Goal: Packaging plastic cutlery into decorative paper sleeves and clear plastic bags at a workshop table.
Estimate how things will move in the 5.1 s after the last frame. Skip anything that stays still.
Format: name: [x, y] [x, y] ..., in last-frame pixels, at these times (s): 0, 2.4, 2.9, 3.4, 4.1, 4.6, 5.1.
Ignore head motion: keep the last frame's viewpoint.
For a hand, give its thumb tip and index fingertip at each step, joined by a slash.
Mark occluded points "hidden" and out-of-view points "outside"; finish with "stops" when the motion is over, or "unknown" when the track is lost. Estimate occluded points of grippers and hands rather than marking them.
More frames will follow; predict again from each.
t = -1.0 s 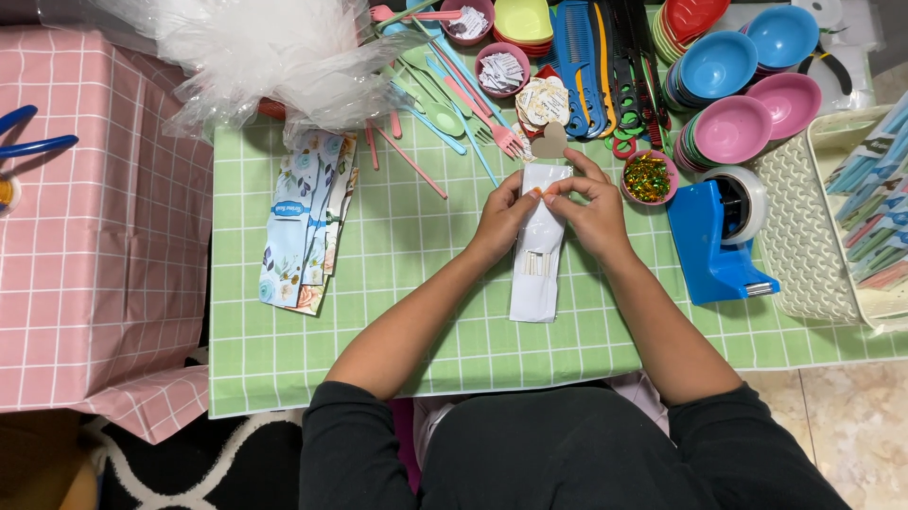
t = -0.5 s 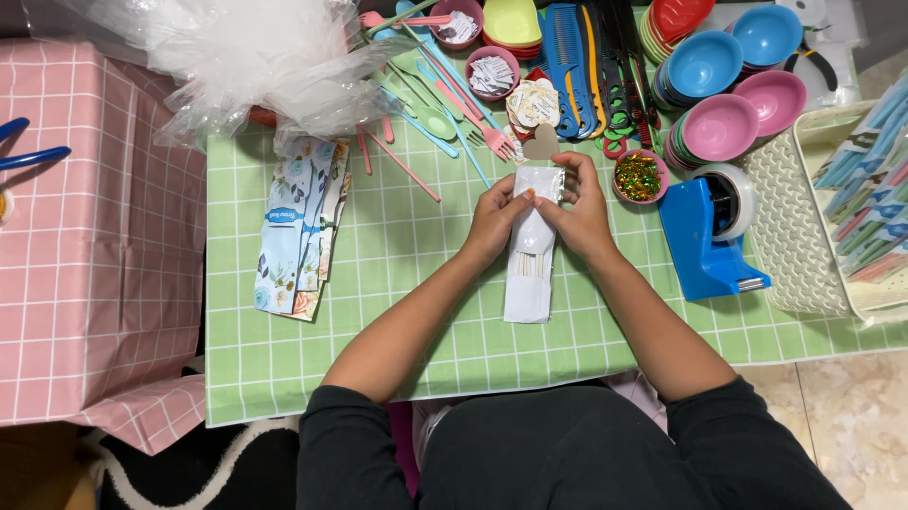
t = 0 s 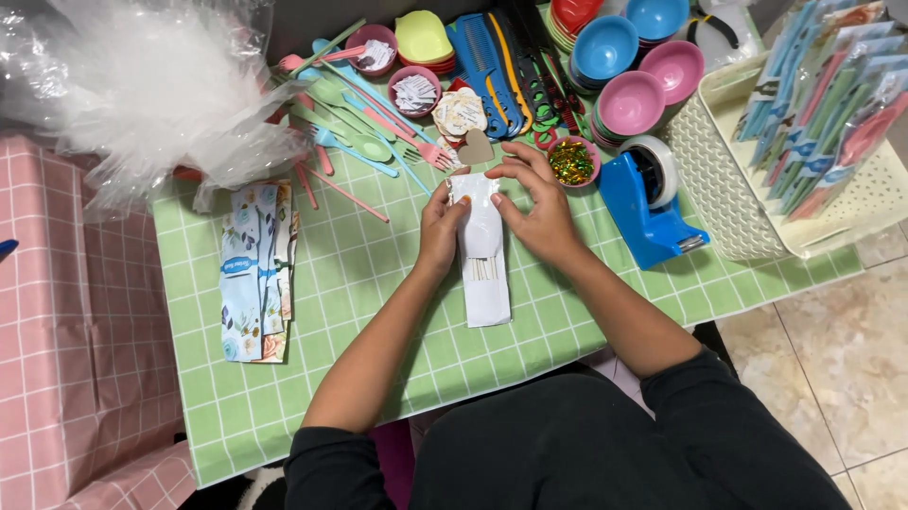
right hand: [495, 196]/[488, 175] [751, 439]/[817, 473] unknown

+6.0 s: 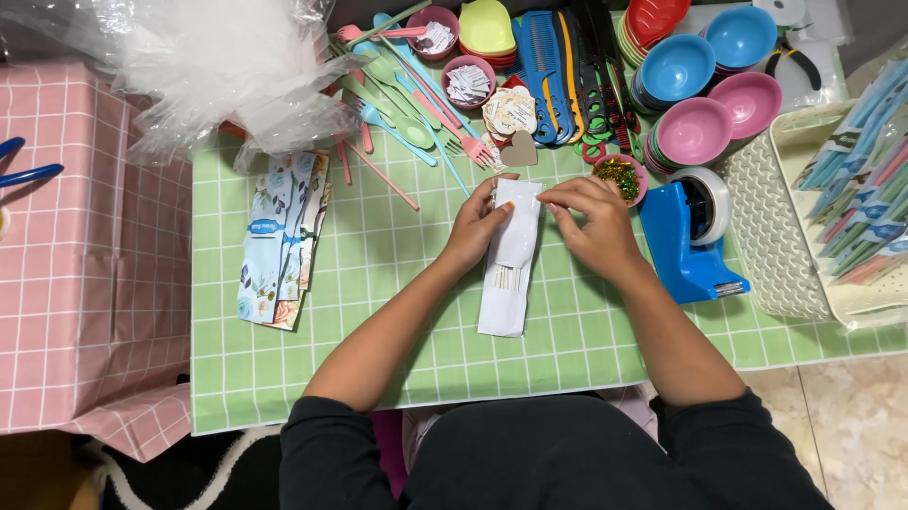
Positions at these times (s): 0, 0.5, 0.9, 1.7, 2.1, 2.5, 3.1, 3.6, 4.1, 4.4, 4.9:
packaged white cutlery set in floral sleeve: [509, 258] [510, 258] [511, 258] [510, 257] [512, 259] [513, 258] [511, 259] [516, 249] [538, 245] [535, 251] [756, 230]
left hand: [510, 206]/[516, 176] [508, 205]/[514, 173] [506, 209]/[508, 170] [502, 202]/[495, 159] [504, 213]/[498, 159] [502, 209]/[514, 178] [489, 209]/[506, 172] [487, 191]/[494, 153] [506, 197]/[499, 190] [508, 194]/[502, 182] [498, 193]/[503, 197]
right hand: [550, 202]/[541, 201] [525, 225]/[521, 212] [522, 227]/[519, 210] [524, 225]/[516, 222] [527, 209]/[531, 191] [529, 207]/[528, 200] [522, 209]/[519, 203] [529, 202]/[529, 188] [524, 209]/[516, 200] [523, 218]/[528, 191] [784, 201]/[821, 199]

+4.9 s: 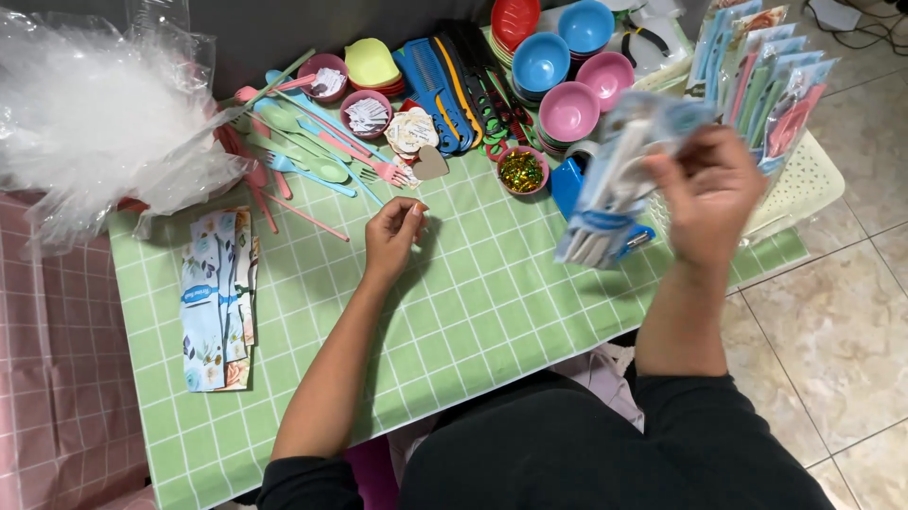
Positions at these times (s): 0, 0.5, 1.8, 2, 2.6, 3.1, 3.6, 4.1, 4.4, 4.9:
bundle of clear plastic bags: [106, 127] [106, 127] [106, 127] [106, 127] [106, 127] [62, 123] [72, 113] [68, 115] [74, 115] [60, 117]
left hand: [417, 206]/[424, 209] [416, 205]/[424, 207] [356, 202]/[348, 191] [336, 200]/[322, 191] [183, 213]/[119, 219] [92, 219]/[73, 201] [122, 167]/[68, 157] [110, 193]/[60, 111] [125, 169]/[93, 137] [106, 153]/[55, 137]

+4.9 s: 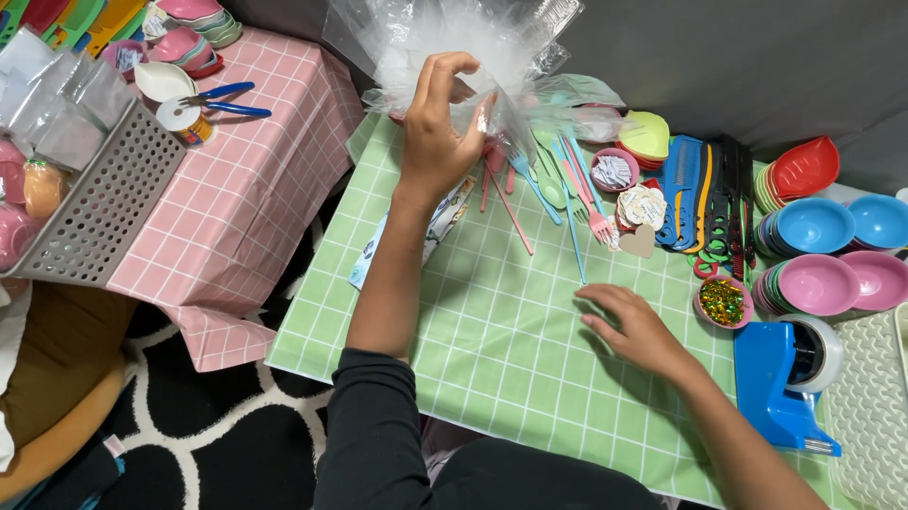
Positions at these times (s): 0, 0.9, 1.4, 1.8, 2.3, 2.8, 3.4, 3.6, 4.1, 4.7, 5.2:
bundle of clear plastic bags: [461, 57] [450, 50] [448, 50] [451, 52] [451, 63] [455, 59] [461, 90] stops
single clear plastic bag: hidden hidden hidden hidden hidden [462, 232] [460, 228] [465, 238] [533, 302] [596, 343] [630, 382]
left hand: [486, 99]/[478, 73] [474, 102]/[472, 82] [456, 110]/[479, 64] [429, 137]/[467, 76] [396, 113]/[418, 90] [439, 138]/[478, 105] [465, 150]/[483, 128] [479, 167]/[494, 145] [548, 222]/[564, 204] [619, 259]/[617, 252] [628, 292]/[648, 282]
right hand: [589, 320]/[578, 296] [499, 73]/[491, 63] [547, 94]/[508, 67] [542, 42]/[548, 61] [522, 56]/[520, 48] [511, 85]/[538, 29] [552, 149]/[643, 106] [544, 193]/[622, 151] [546, 290]/[539, 287] [618, 319]/[627, 285] [635, 307]/[650, 285]

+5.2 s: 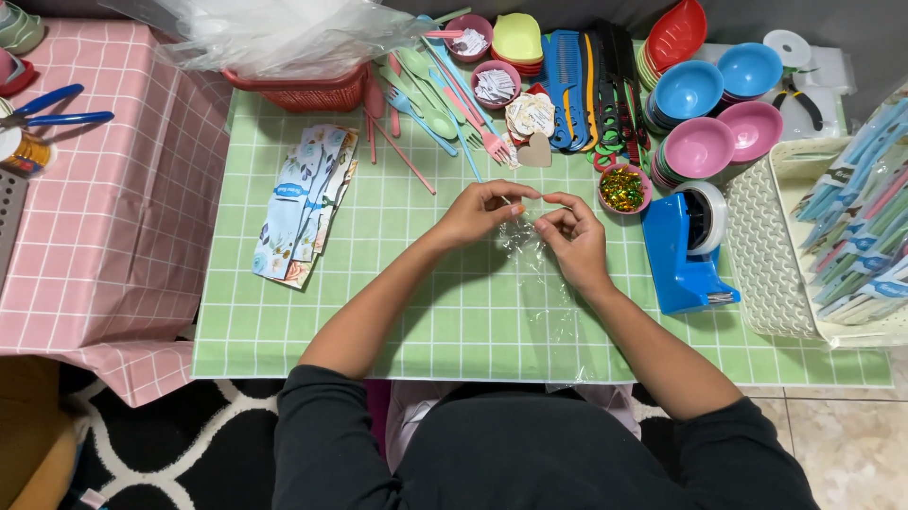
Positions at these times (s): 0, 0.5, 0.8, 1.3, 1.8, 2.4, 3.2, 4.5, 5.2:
single clear plastic bag: [546, 295] [532, 252] [516, 280] [513, 282] [525, 273] [524, 260] [512, 265] [502, 269] [494, 255]
left hand: [523, 209]/[538, 193] [593, 313]/[620, 310] [623, 507]/outside outside [490, 209]/[493, 204] [481, 208]/[490, 195] [495, 209]/[496, 211] [410, 166]/[411, 148] [318, 179]/[277, 148]
right hand: [536, 221]/[546, 195] [545, 214]/[556, 187] [542, 214]/[556, 190] [543, 215]/[556, 192] [548, 211]/[558, 188] [537, 216]/[542, 196] [515, 229]/[513, 237] [538, 217]/[537, 221] [569, 190]/[580, 175]

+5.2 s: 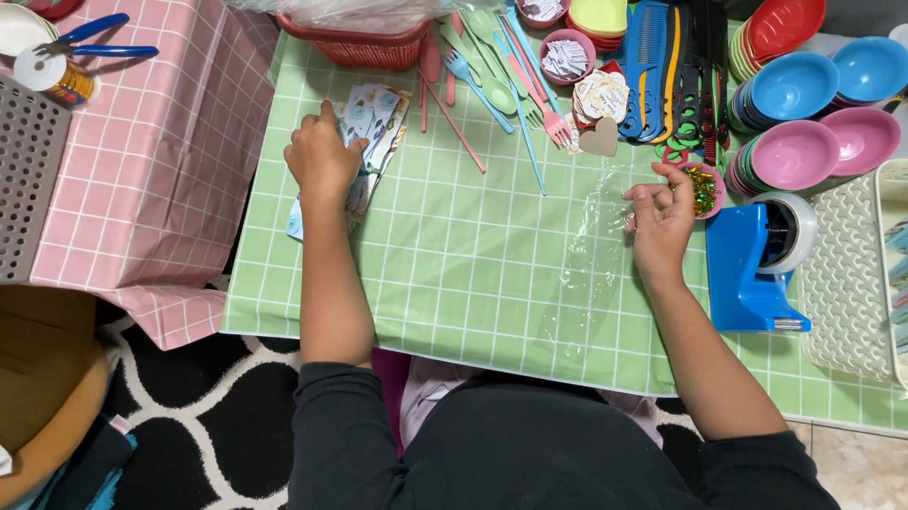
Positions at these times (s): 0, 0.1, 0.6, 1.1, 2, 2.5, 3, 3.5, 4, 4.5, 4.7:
single clear plastic bag: [589, 265] [584, 252] [629, 98] stops
blue floral paper sleeve: [338, 156] [338, 156] [326, 126] [510, 205] [584, 231] [573, 246] [575, 253] [572, 244] [552, 276] stops
left hand: [364, 142]/[325, 104] [362, 142]/[329, 103] [317, 99]/[320, 79] [509, 162]/[504, 144] [567, 216]/[557, 183] [564, 222]/[555, 220] [567, 221]/[560, 228] [560, 213]/[563, 213] [553, 206]/[539, 214] [544, 200]/[535, 218] [543, 199]/[537, 219]
right hand: [639, 186]/[652, 169] [638, 183]/[662, 159] [607, 199]/[647, 153] [606, 210]/[611, 194] [585, 225]/[557, 237] [576, 224]/[579, 248] [594, 221]/[582, 238] [590, 214]/[579, 233] [550, 249]/[548, 265] stops

